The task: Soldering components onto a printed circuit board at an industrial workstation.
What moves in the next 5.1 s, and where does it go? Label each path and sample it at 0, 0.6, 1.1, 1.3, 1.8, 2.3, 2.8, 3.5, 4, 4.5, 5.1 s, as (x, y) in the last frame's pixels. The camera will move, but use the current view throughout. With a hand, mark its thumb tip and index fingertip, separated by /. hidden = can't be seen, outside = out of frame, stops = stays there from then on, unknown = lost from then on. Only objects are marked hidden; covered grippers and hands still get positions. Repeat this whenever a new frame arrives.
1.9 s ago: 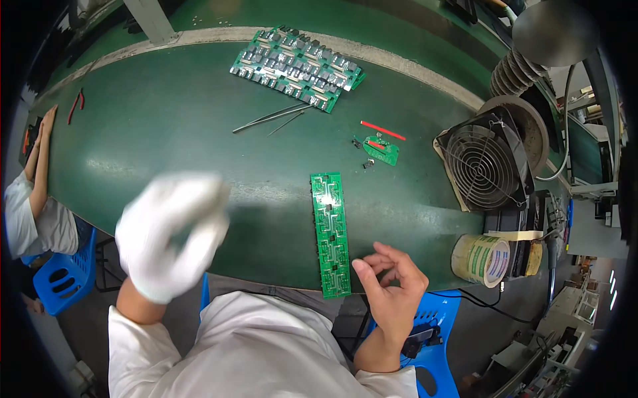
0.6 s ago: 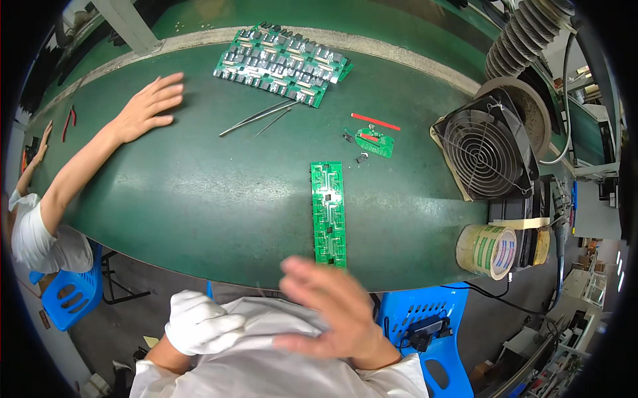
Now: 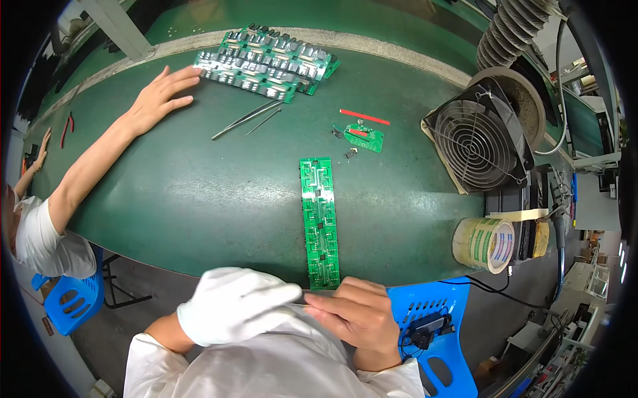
blue-handled soldering iron: (559, 225) (559, 225) (544, 298) (505, 318) (473, 280) (430, 225) (418, 220) (402, 222) (396, 222) (388, 221) (376, 216)
thin solder wire: (314, 293) (221, 244) (226, 245) (227, 246) (227, 243) (229, 241) (224, 245) stops
left hand: (285, 303)/(287, 287) (289, 163)/(301, 141) (302, 190)/(311, 154) (303, 191)/(312, 155) (299, 191)/(311, 155) (305, 196)/(313, 152) (293, 169)/(303, 139) (288, 166)/(297, 156) (285, 169)/(295, 158) (288, 171)/(296, 163) (291, 175)/(299, 169)
right hand: (313, 308)/(311, 299) (562, 278)/(561, 257) (550, 311)/(545, 297) (507, 333)/(515, 323) (473, 287)/(490, 281) (422, 254)/(446, 237) (412, 235)/(432, 219) (407, 232)/(418, 216) (396, 233)/(411, 218) (393, 228)/(407, 211) (374, 220)/(387, 205)

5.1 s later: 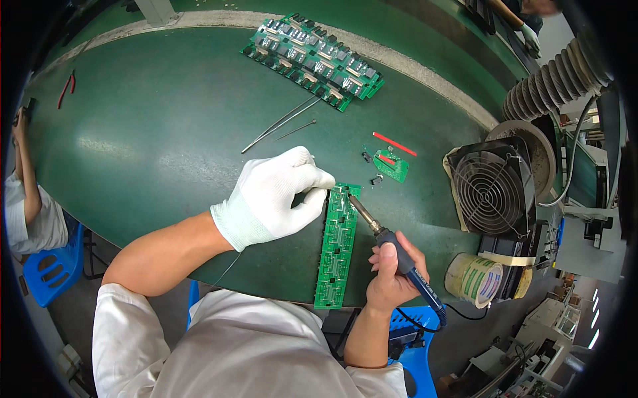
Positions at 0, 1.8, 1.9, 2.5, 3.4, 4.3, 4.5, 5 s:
blue-handled soldering iron: (392, 247) (471, 327) (473, 337) (388, 255) (393, 252) (471, 331) (446, 320) (371, 289)
left hand: (314, 192)/(324, 187) (312, 187)/(321, 184) (312, 187)/(320, 184) (316, 192)/(322, 189) (313, 190)/(319, 187) (312, 181)/(319, 177) (312, 178)/(322, 170) (310, 189)/(334, 171)
right hand: (385, 246)/(398, 233) (465, 325)/(475, 316) (469, 336)/(478, 329) (383, 255)/(399, 244) (386, 250)/(398, 242) (467, 337)/(477, 332) (441, 330)/(460, 317) (319, 306)/(379, 283)

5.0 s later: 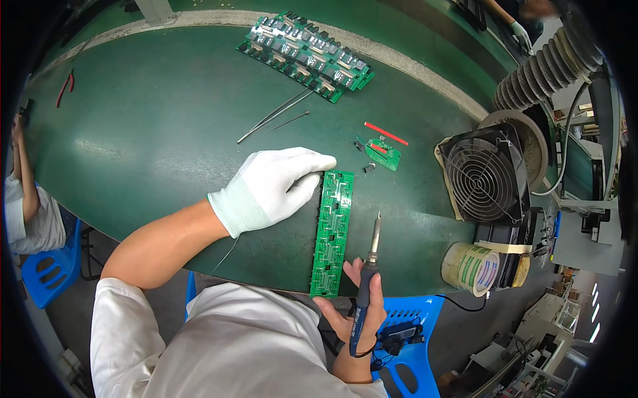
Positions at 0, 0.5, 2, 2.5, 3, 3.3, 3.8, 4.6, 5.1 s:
long green circuit board: (332, 234) (332, 226) (331, 224) (331, 224) (331, 224) (331, 224) (331, 224) (334, 207) (334, 205)
blue-handled soldering iron: (367, 279) (364, 270) (366, 256) (363, 256) (413, 269) (469, 334) (450, 304) (364, 248) (363, 246)
right hand: (315, 298)/(374, 271) (311, 290)/(372, 262) (358, 255)/(374, 246) (355, 257)/(371, 247) (410, 276)/(427, 260) (471, 337)/(482, 332) (445, 310)/(465, 300) (315, 266)/(369, 236) unknown

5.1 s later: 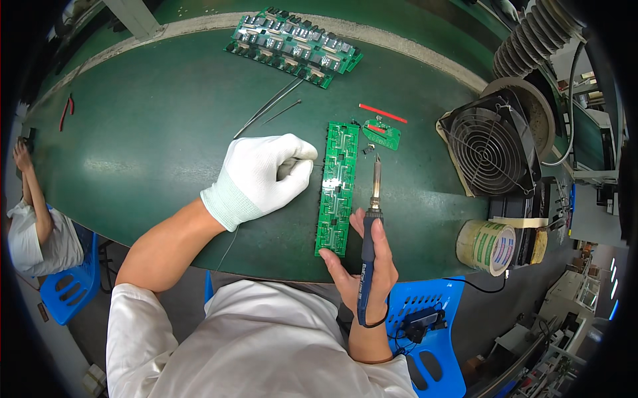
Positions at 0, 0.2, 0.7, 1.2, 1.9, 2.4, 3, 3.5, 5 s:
long green circuit board: (337, 190) (337, 189) (339, 186) (338, 186) (336, 182) (338, 180) (338, 179) (338, 180) (353, 178)
blue-handled soldering iron: (371, 230) (371, 229) (374, 227) (375, 234) (372, 237) (378, 235) (374, 225) (376, 224) (389, 240)
left hand: (298, 168)/(304, 161) (298, 168)/(304, 161) (300, 174)/(307, 168) (306, 190)/(311, 189) (306, 178)/(310, 173) (306, 173)/(313, 167) (296, 163)/(308, 156) (299, 170)/(306, 159) (313, 176)/(324, 164)

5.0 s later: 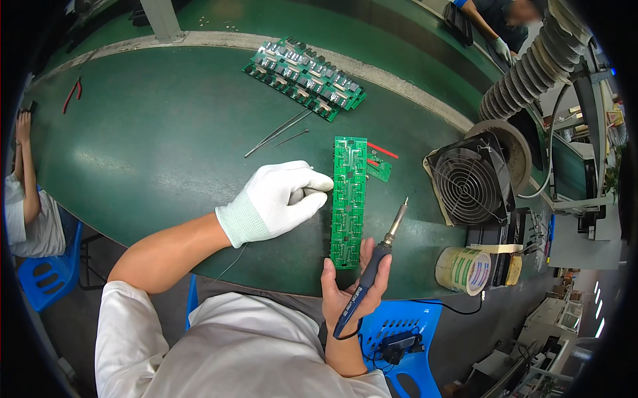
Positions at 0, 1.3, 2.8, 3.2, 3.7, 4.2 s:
long green circuit board: (349, 203) (319, 263) (350, 254) (342, 250) (343, 250) (350, 251)
blue-handled soldering iron: (377, 260) (396, 272) (413, 274) (400, 267) (403, 264) (402, 261)
thin solder wire: (237, 259) (245, 270) (239, 273) (263, 224) (283, 208) (249, 256)
left hand: (314, 199)/(325, 189) (318, 236)/(335, 232) (315, 238)/(325, 233) (346, 164)/(348, 158) (364, 159)/(363, 151) (321, 217)/(335, 213)
right hand: (328, 265)/(384, 253) (353, 261)/(405, 272) (354, 293)/(428, 269) (344, 289)/(409, 262) (346, 289)/(411, 258) (349, 286)/(410, 254)

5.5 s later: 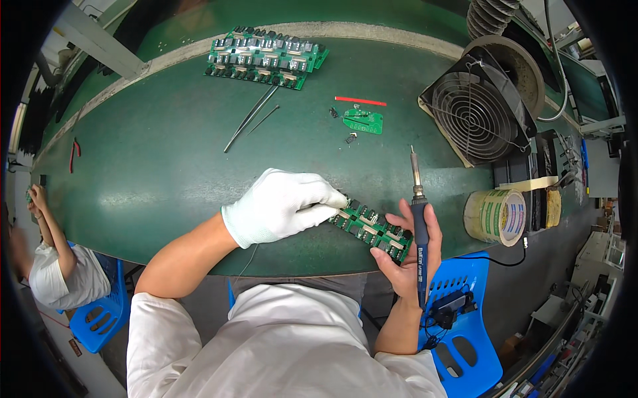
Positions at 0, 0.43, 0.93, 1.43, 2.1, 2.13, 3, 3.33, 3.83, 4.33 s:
long green circuit board: (354, 219) (354, 219) (356, 218) (356, 216) (364, 206) (364, 206) (366, 208) (366, 208) (366, 208) hidden
blue-handled soldering iron: (420, 217) (419, 215) (419, 215) (417, 221) (397, 266) (393, 264) (382, 259) stops
thin solder wire: (252, 255) (247, 255) (250, 252) (253, 249) (265, 217) (266, 217) (265, 220) (264, 220) (265, 220) hidden
short red stick: hidden hidden hidden (339, 204) (351, 186) (351, 186) (350, 188) (350, 189) (351, 188) hidden
left hand: (326, 214)/(337, 204) (317, 213)/(340, 200) (321, 204)/(348, 191) (316, 206)/(348, 189) (328, 193)/(343, 184) stops
right hand: (372, 252)/(425, 205) (372, 253)/(425, 203) (373, 249)/(424, 203) (377, 248)/(422, 210) (384, 273)/(404, 257) (381, 271)/(400, 256) (371, 262)/(380, 250) stops

